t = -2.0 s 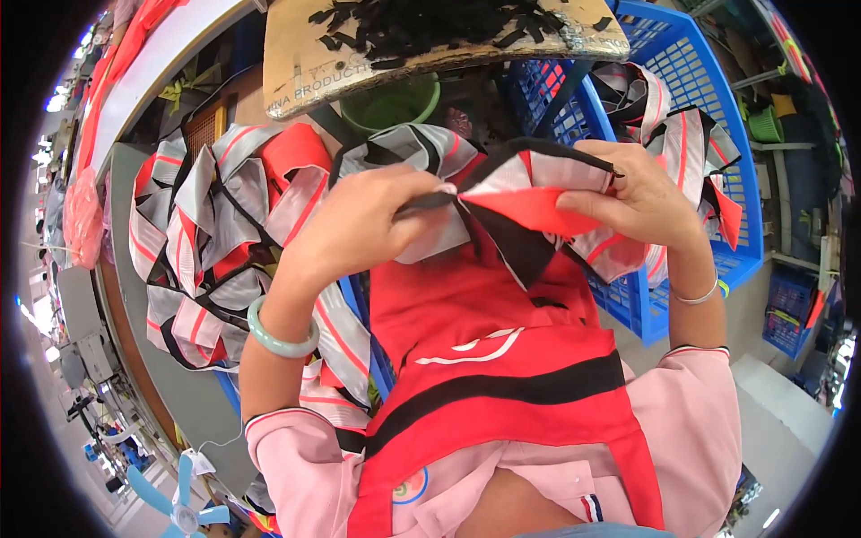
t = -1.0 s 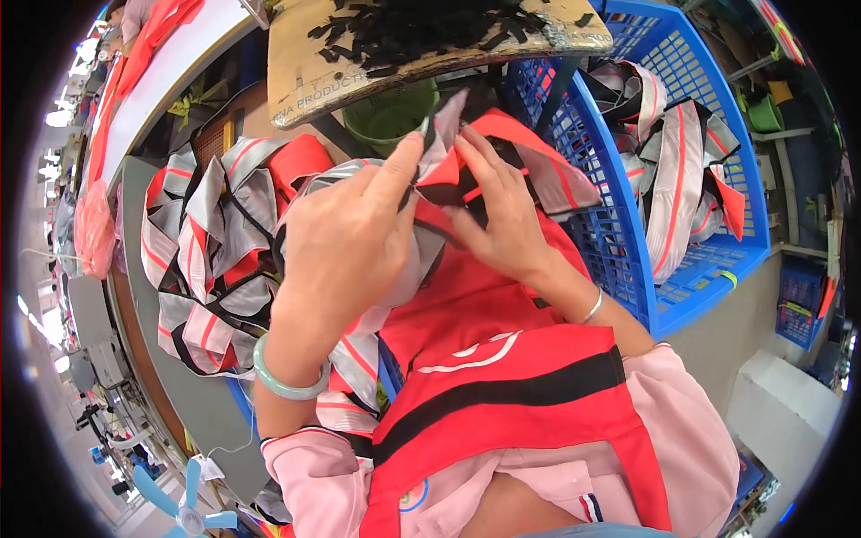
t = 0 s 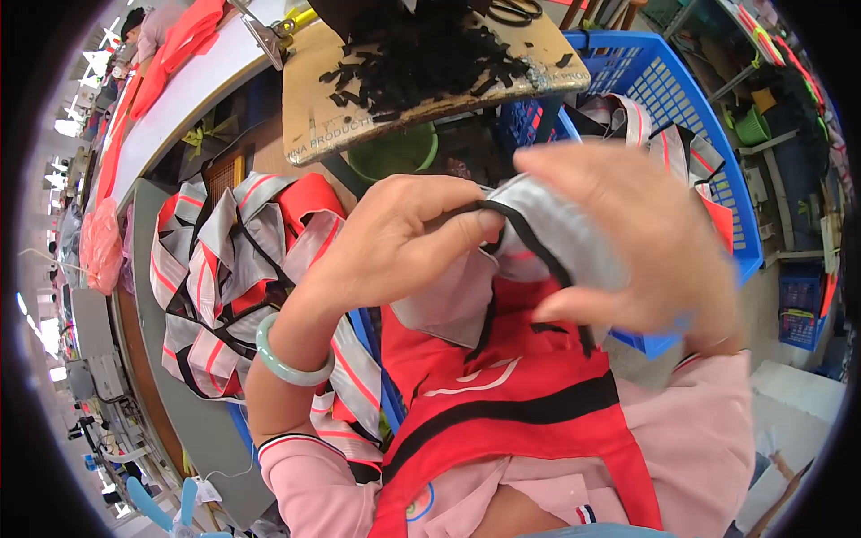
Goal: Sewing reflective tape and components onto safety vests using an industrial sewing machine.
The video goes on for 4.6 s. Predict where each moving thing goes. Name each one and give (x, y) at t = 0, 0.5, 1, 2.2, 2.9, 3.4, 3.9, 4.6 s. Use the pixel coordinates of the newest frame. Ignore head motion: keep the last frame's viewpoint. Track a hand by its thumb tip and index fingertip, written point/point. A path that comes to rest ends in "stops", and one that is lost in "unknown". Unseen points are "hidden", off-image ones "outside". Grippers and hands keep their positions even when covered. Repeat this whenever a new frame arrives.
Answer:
grey, orange and black vest piece: (552, 242) (524, 188) (511, 138) (491, 115) (682, 159) (695, 138) (634, 95) (634, 95)
grey, orange and black vest piece: (447, 299) (434, 231) (385, 164) (370, 165) (405, 207) (477, 232) (467, 230) (426, 177)
left hand: (486, 225)/(484, 226) (455, 164)/(441, 148) (412, 71)/(410, 74) (395, 30)/(392, 36) (367, 164)/(363, 156) (475, 153)/(471, 150) (440, 159)/(447, 167) (421, 79)/(421, 81)
right hand: (560, 271)/(541, 171) (523, 124)/(520, 115) (486, 41)/(484, 45) (460, 16)/(465, 19) unknown

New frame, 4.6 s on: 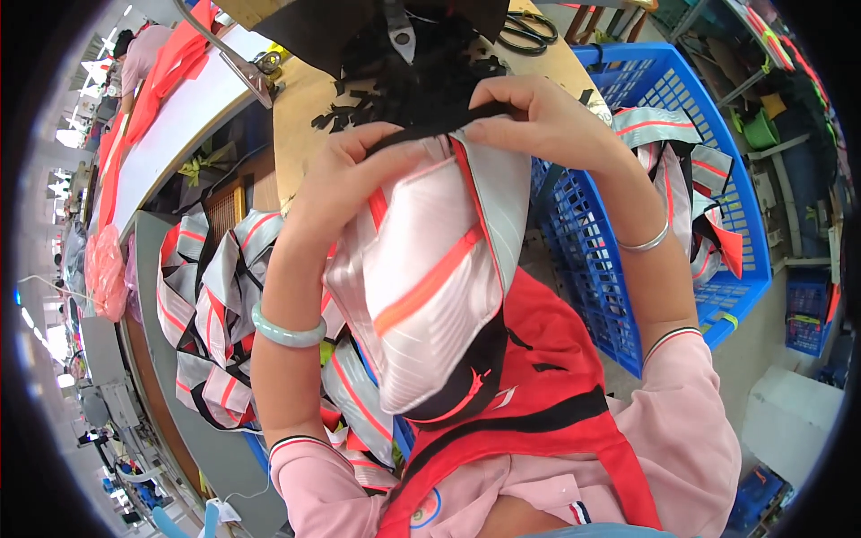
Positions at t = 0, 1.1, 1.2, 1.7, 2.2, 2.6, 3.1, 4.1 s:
grey, orange and black vest piece: (428, 269) (395, 229) (391, 232) (438, 281) (478, 323) (479, 294) (429, 257) (408, 226)
left hand: (417, 155)/(418, 148) (365, 82)/(375, 76) (360, 84)/(372, 78) (396, 168)/(393, 163) (477, 204)/(476, 185) (447, 223)/(457, 182) (408, 137)/(404, 134) (370, 86)/(364, 86)
right hand: (472, 136)/(480, 129) (436, 68)/(436, 69) (440, 67)/(439, 68) (550, 182)/(544, 161) (462, 266)/(469, 251) (488, 196)/(490, 193) (456, 133)/(467, 123) (446, 79)/(453, 74)

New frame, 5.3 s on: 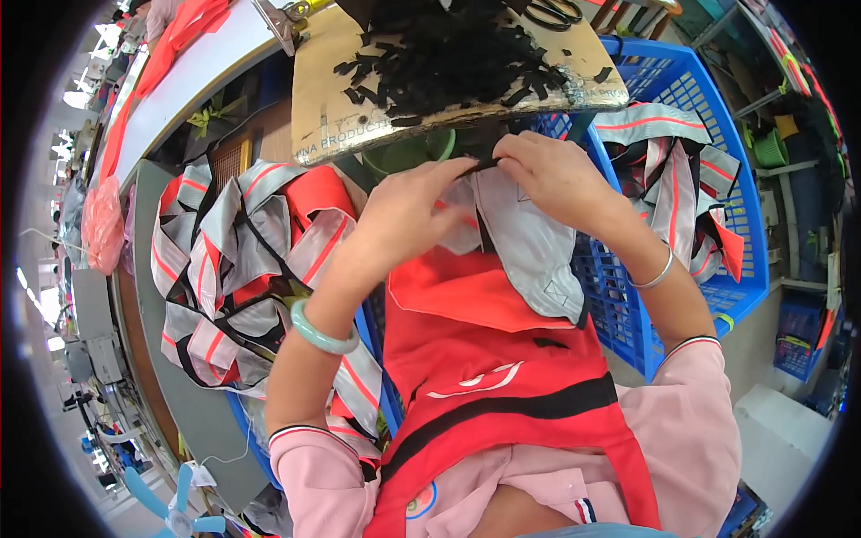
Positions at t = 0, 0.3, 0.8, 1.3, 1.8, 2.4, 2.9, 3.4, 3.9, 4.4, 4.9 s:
grey, orange and black vest piece: (498, 256) (486, 244) (466, 193) (461, 178) (459, 177) (464, 248) (507, 195) (520, 171) (520, 156) (521, 154) (757, 161)
left hand: (461, 197)/(459, 164) (424, 165)/(427, 148) (420, 72)/(409, 71) (410, 38)/(402, 39) (406, 24)/(402, 28) (392, 122)/(401, 106) (421, 104)/(428, 106) (422, 48)/(423, 57) (418, 21)/(420, 29) (393, 8)/(394, 17) (296, 289)/(284, 285)
right hand: (507, 163)/(506, 158) (526, 150)/(532, 132) (487, 70)/(506, 51) (472, 38)/(496, 33) (468, 21)/(504, 21) (495, 193)/(496, 154) (573, 114)/(583, 152) (554, 75)/(567, 108) (552, 41)/(569, 81) (570, 34)/(581, 71) unknown

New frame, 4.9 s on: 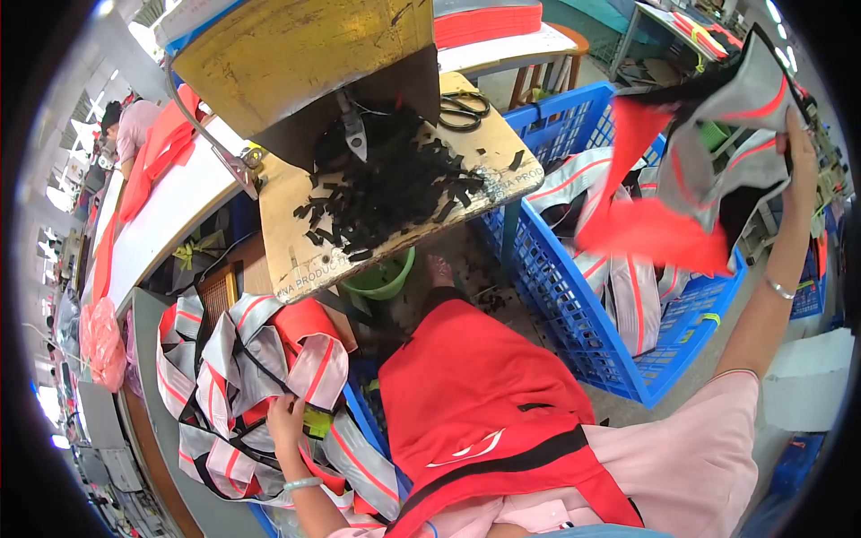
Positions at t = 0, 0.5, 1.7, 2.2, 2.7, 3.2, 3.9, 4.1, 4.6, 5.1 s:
grey, orange and black vest piece: (693, 168) (601, 195) stops
grey, orange and black vest piece: (256, 403) (247, 384) (201, 475) (294, 478) (382, 424) (425, 411) (532, 378) (512, 336) (473, 304) (464, 273)
left hand: (303, 401)/(292, 399) (302, 376)/(299, 379) (144, 528)/(141, 510) (316, 479)/(281, 472) (379, 425)/(330, 379) (318, 411)/(313, 403) (449, 378)/(451, 354) (423, 321)/(423, 317) (381, 203)/(385, 202) (373, 182)/(377, 189)
right hand: (781, 112)/(778, 140) (583, 256)/(581, 243) (491, 333)/(483, 323) (364, 494)/(291, 441) (426, 356)/(402, 353) (529, 323)/(496, 310) (477, 271)/(474, 259) (453, 223)/(454, 212) (423, 214)/(437, 214) (416, 180)/(428, 186)

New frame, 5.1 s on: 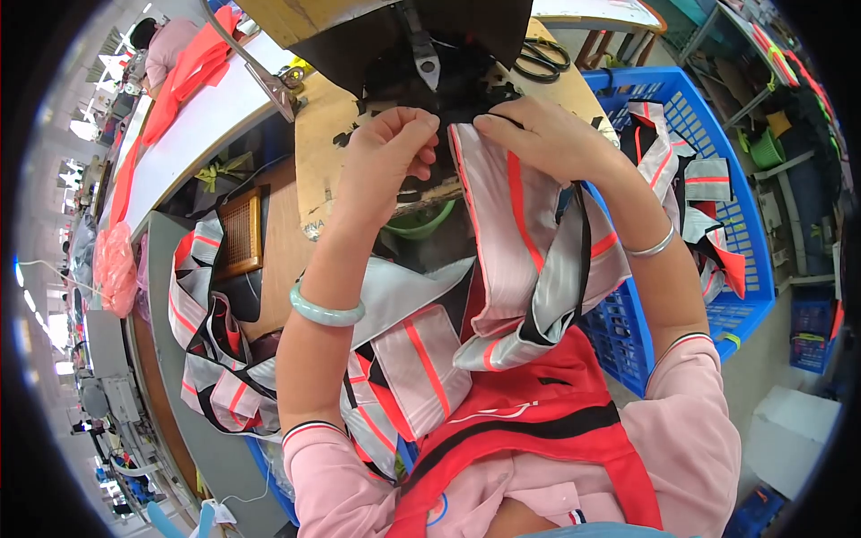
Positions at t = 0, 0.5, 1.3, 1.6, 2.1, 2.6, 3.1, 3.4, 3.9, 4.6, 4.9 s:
grey, orange and black vest piece: (525, 242) (513, 236) (509, 219) (525, 240) (489, 386) (457, 405) (427, 424) (419, 429) (462, 344) (463, 297) (462, 277)
left hand: (432, 118)/(434, 126) (425, 104)/(424, 107) (410, 92)/(408, 97) (399, 130)/(403, 146) (468, 281)/(497, 261) (414, 345)/(434, 276) (461, 358)/(464, 346) (455, 368)/(449, 373) (518, 293)/(509, 289) (474, 226)/(471, 216) (452, 185)/(449, 181)
right hand: (484, 124)/(493, 133) (469, 107)/(486, 117) (476, 103)/(491, 111) (496, 122)/(503, 132) (454, 361)/(442, 355) (481, 406)/(475, 392) (533, 467)/(504, 459) (555, 444)/(531, 441) (525, 304)/(528, 280) (512, 220)/(516, 201) (495, 184)/(498, 171)

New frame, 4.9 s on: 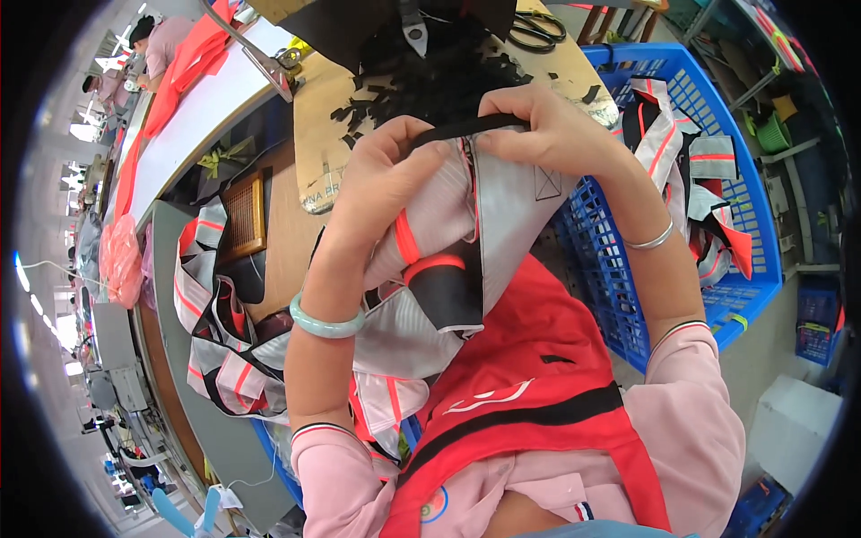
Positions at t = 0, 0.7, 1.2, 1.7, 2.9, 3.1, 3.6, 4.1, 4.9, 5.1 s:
grey, orange and black vest piece: (457, 242) (434, 198) (432, 189) (444, 227) (513, 323) (507, 345) (478, 245) (452, 197) (439, 178) (436, 174)
left hand: (445, 148)/(443, 146) (415, 79)/(417, 77) (410, 73)/(411, 72) (412, 119)/(413, 111) (499, 283)/(513, 259) (492, 277)/(491, 254) (443, 168)/(440, 151) (411, 97)/(418, 110) (405, 75)/(409, 85) (400, 72)/(411, 84)
right hand: (487, 146)/(492, 136) (448, 82)/(450, 69) (446, 74)/(449, 57) (518, 134)/(526, 125) (520, 282)/(531, 269) (536, 268)/(550, 248) (498, 164)/(501, 142) (455, 103)/(463, 96) (440, 78)/(444, 82) (437, 76)/(441, 79)

